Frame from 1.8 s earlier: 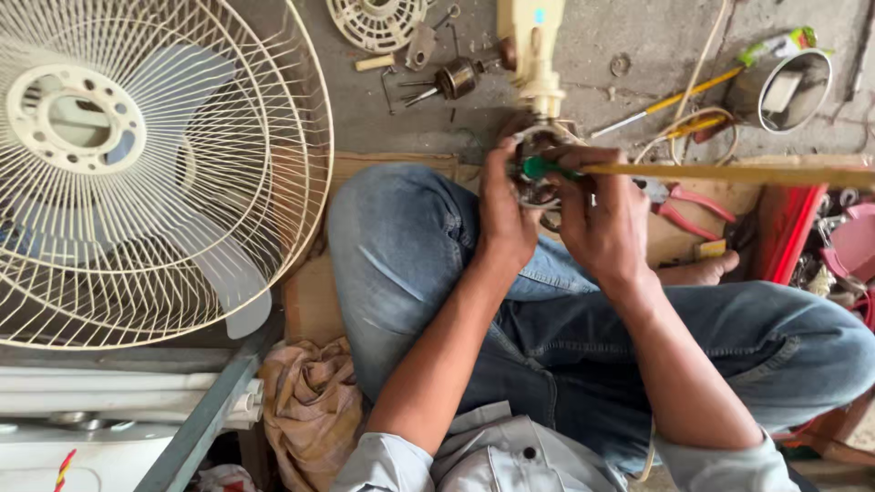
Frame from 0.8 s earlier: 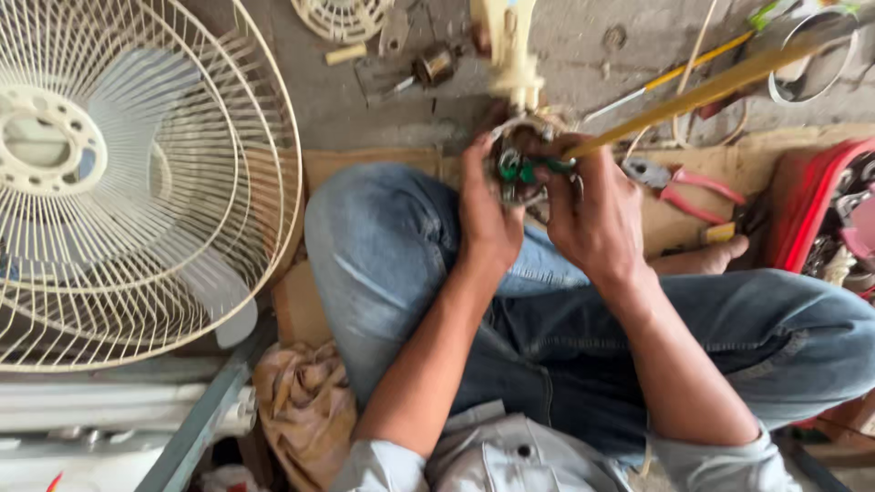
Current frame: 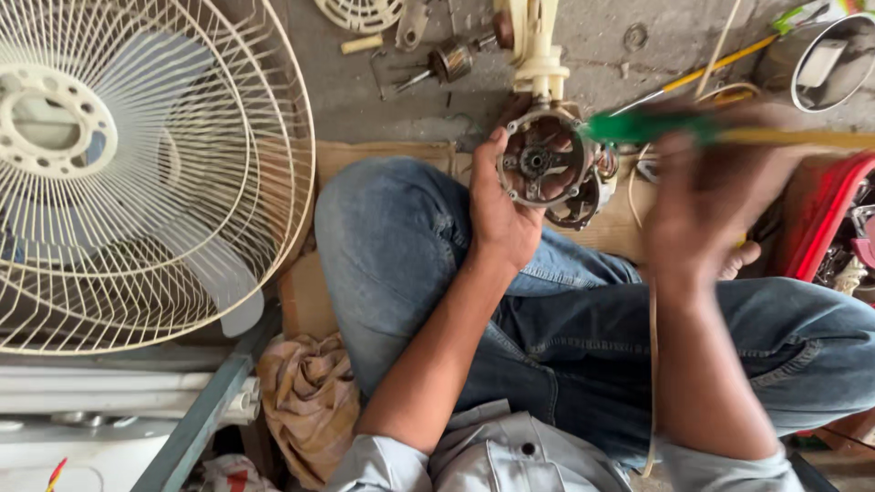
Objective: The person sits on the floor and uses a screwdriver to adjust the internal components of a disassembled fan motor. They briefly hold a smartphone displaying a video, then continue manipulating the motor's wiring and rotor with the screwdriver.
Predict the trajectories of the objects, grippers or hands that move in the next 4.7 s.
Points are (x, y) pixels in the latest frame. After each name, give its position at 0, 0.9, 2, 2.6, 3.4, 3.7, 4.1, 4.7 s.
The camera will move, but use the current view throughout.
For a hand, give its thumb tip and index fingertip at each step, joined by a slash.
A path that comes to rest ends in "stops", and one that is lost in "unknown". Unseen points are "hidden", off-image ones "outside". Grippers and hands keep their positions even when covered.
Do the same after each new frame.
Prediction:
round metal motor housing: (543, 159) (537, 160) (531, 161) (538, 153) (534, 151) (537, 147) (520, 157) (536, 147)
long green-handled screwdriver: (725, 134) (711, 63) (670, 60) stops
small yellow tester screwdriver: hidden hidden hidden (789, 74) (593, 171) (542, 157) (506, 135) (578, 149)
left hand: (497, 134)/(528, 121) (489, 134)/(530, 122) (479, 130)/(534, 110) (537, 154)/(494, 121) (554, 176)/(511, 114) (558, 179)/(515, 114) (543, 171)/(507, 126) (550, 155)/(512, 114)
right hand: (669, 130)/(708, 115) (681, 124)/(698, 112) (701, 131)/(704, 110) (778, 90)/(795, 74) (587, 183)/(591, 159) (549, 167)/(539, 140) (513, 147)/(474, 106) (578, 154)/(601, 129)

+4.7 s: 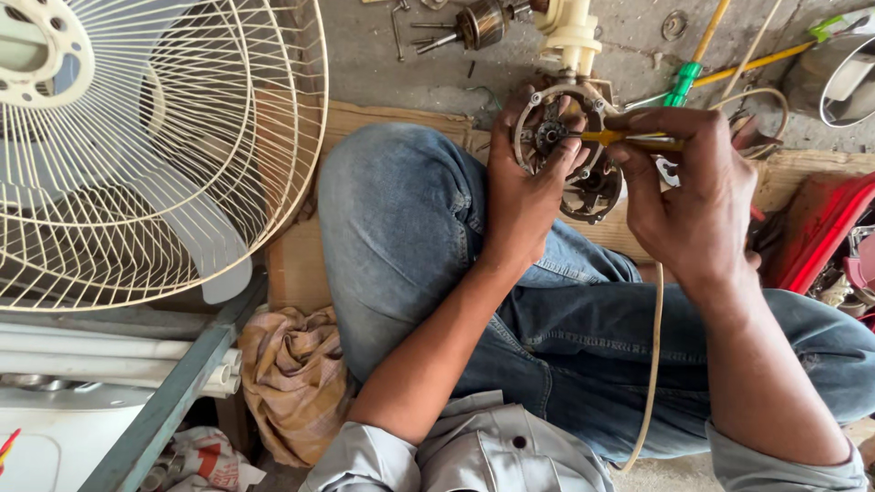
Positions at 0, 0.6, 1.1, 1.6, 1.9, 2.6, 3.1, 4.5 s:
round metal motor housing: (558, 131) (552, 130) (546, 131) (531, 141) (563, 133) (557, 135) (551, 133) (548, 132)
small yellow tester screwdriver: (618, 138) (597, 93) (573, 75) (532, 66) (716, 97) (616, 159) (613, 151) (610, 148)
left hand: (573, 142)/(537, 91) (582, 140)/(539, 87) (582, 141)/(538, 87) (578, 146)/(551, 102) (583, 142)/(554, 101) (568, 130)/(548, 121) (566, 130)/(543, 117) (566, 132)/(539, 110)
right hand: (617, 143)/(652, 119) (575, 113)/(598, 47) (560, 103)/(572, 28) (516, 95)/(502, 1) (672, 104)/(735, 73) (598, 165)/(595, 131) (593, 153)/(592, 127) (588, 142)/(589, 129)

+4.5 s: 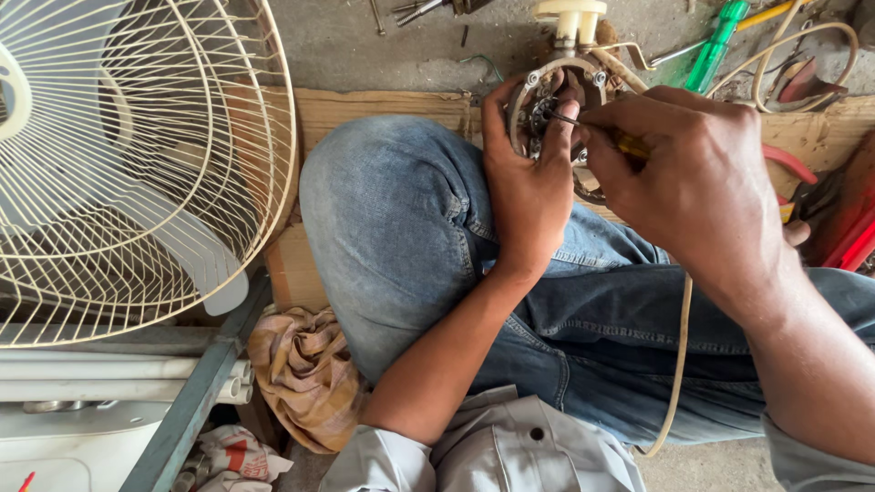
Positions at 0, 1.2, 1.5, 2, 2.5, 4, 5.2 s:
small yellow tester screwdriver: (622, 141) (642, 151) (647, 154) (628, 150) (606, 147) (594, 141) (604, 64)
left hand: (574, 109)/(542, 82) (570, 105)/(539, 80) (575, 109)/(542, 86) (575, 106)/(547, 84) (573, 100)/(550, 89) (575, 101)/(544, 80) (590, 119)/(554, 71)
right hand: (594, 134)/(595, 116) (572, 139)/(592, 132) (611, 146)/(613, 129) (599, 151)/(603, 127) (575, 145)/(577, 120) (560, 126)/(576, 119) (597, 99)/(595, 63)

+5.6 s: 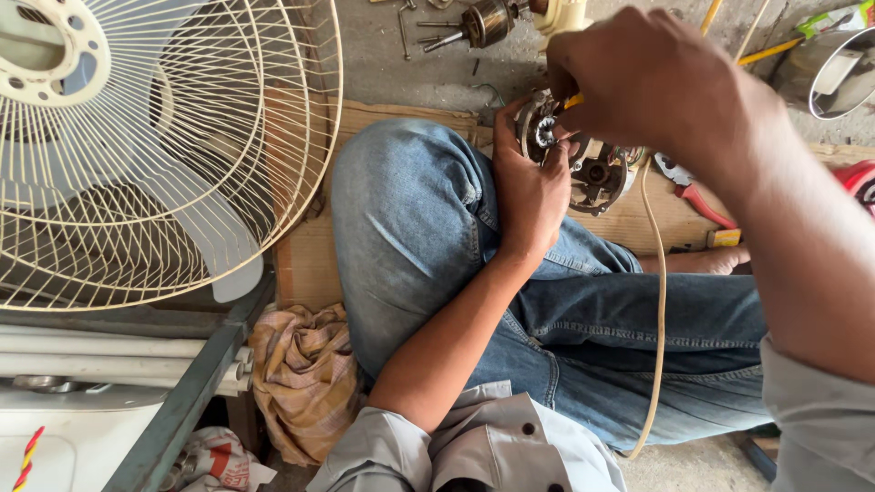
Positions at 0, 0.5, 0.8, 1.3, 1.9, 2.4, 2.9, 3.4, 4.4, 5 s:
round metal motor housing: (548, 127) (558, 122) (558, 124) (557, 113) (559, 126) (566, 126) (573, 123) (574, 117) (574, 108) (572, 105)
small yellow tester screwdriver: (573, 101) (577, 154) (600, 162) (541, 146) (618, 128) (617, 187) (599, 171) (582, 153) (578, 145) (587, 154)
left hand: (572, 134)/(547, 96) (564, 142)/(544, 98) (564, 143)/(540, 99) (542, 133)/(539, 104) (575, 142)/(545, 104) (587, 133)/(553, 112) (587, 123)/(560, 111) (584, 111)/(563, 106) (584, 107)/(563, 106) (581, 104)/(560, 105)
right hand: (566, 121)/(570, 81) (578, 171)/(580, 139) (584, 170)/(601, 139) (547, 157)/(543, 117) (603, 138)/(627, 117) (607, 191)/(614, 165) (596, 180)/(592, 153) (588, 174)/(587, 144) (579, 161)/(579, 134) (575, 158)/(576, 136)

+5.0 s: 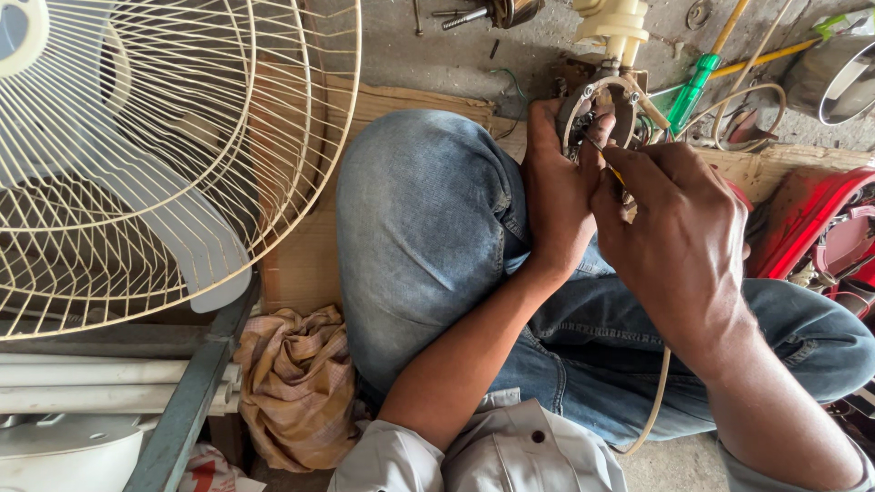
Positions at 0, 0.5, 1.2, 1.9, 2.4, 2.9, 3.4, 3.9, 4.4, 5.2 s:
round metal motor housing: (596, 116) (596, 115) (594, 117) (597, 130) (579, 141) (552, 140) (548, 127) (538, 121) (571, 134) (610, 104)
long green-handled screwdriver: (720, 42) (720, 42) (720, 42) (720, 42) (720, 42) (803, 67) (863, 253) outside outside outside
small yellow tester screwdriver: (614, 172) (611, 171) (621, 170) (770, 176) hidden hidden hidden (647, 202) stops
left hand: (609, 116)/(582, 115) (609, 116)/(581, 114) (608, 122)/(582, 109) (623, 153)/(591, 107) (580, 138)/(564, 114) (555, 122)/(550, 75) (564, 132)/(560, 89) (552, 137)/(556, 100) (589, 158)/(573, 108) (629, 131)/(607, 73)
right hand: (606, 177)/(609, 154) (603, 176)/(607, 150) (604, 166)/(617, 157) (772, 187)/(801, 165) (690, 153)/(716, 117) (753, 163)/(803, 139) outside outside outside outside

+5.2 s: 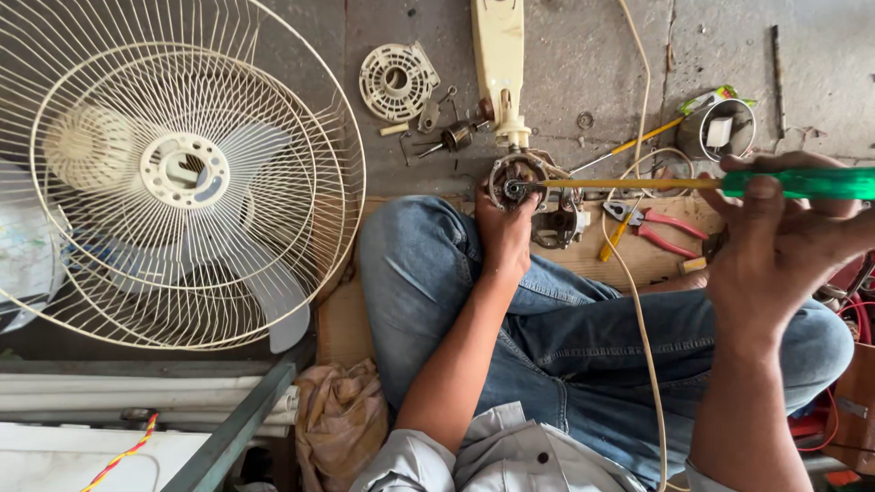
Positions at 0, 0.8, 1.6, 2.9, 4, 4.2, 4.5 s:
long green-handled screwdriver: (690, 183) (652, 186) (407, 244) (555, 159) (563, 147) (659, 139) (748, 62)
right hand: (756, 200)/(826, 180) (687, 197)/(757, 162) (348, 295)/(284, 294) (576, 146)/(604, 106) (576, 135)/(614, 72) (586, 147)/(620, 97) (797, 149)/(868, 135)

